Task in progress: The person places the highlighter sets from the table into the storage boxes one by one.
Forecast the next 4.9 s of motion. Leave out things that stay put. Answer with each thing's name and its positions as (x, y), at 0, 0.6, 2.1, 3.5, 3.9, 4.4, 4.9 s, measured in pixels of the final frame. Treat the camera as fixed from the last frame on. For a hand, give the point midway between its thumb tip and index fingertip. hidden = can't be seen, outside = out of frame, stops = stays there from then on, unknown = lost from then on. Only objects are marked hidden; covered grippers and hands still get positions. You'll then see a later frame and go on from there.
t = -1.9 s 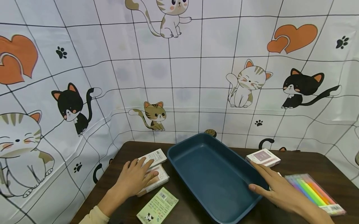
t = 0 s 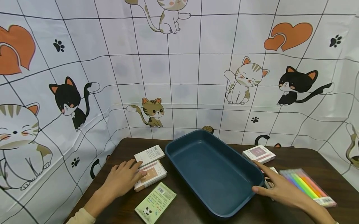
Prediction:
left hand: (142, 167) (139, 167) (137, 173) (140, 174) stops

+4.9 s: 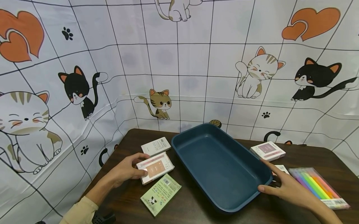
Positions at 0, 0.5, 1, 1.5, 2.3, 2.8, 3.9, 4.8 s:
white highlighter box with peach label: (155, 167) (155, 167) (152, 159) (160, 157) (181, 156) (195, 155) (225, 167) (240, 171)
left hand: (147, 164) (146, 161) (142, 155) (149, 152) (172, 151) (185, 148) (215, 158) (231, 162)

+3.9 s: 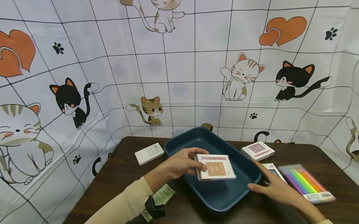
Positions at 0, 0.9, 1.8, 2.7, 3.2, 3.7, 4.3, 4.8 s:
white highlighter box with peach label: (215, 167) (229, 170) (233, 168) (225, 185) stops
left hand: (204, 159) (220, 162) (225, 160) (218, 153) (211, 151) (198, 147) (177, 145) (166, 149)

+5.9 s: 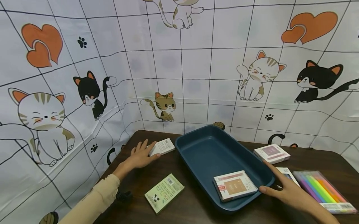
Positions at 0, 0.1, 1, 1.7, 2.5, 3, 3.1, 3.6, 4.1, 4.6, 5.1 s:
white highlighter box with printed text: (162, 147) (162, 147) (162, 147) (162, 147) (161, 148) (160, 148) (161, 149) (162, 153) (161, 154) (156, 150) (155, 145)
left hand: (155, 147) (155, 147) (155, 146) (156, 146) (155, 148) (155, 148) (155, 148) (155, 150) (156, 151) (151, 146) (149, 142)

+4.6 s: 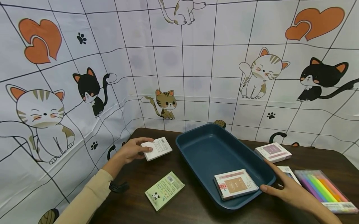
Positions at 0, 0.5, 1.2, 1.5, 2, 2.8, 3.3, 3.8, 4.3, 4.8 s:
white highlighter box with printed text: (156, 149) (155, 143) (156, 136) (159, 135) (164, 136) (175, 138) (185, 142) (197, 145) (201, 147) (212, 150)
left hand: (151, 144) (150, 140) (150, 132) (153, 132) (157, 132) (167, 134) (177, 138) (188, 140) (193, 142) (202, 145)

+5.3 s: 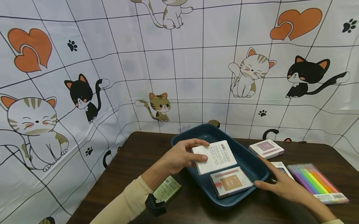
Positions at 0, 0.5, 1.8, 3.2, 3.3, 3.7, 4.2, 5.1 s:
white highlighter box with printed text: (214, 157) (223, 162) (213, 164) stops
left hand: (205, 151) (214, 155) (218, 157) (204, 161) (201, 161) (187, 166) (171, 173) (162, 183)

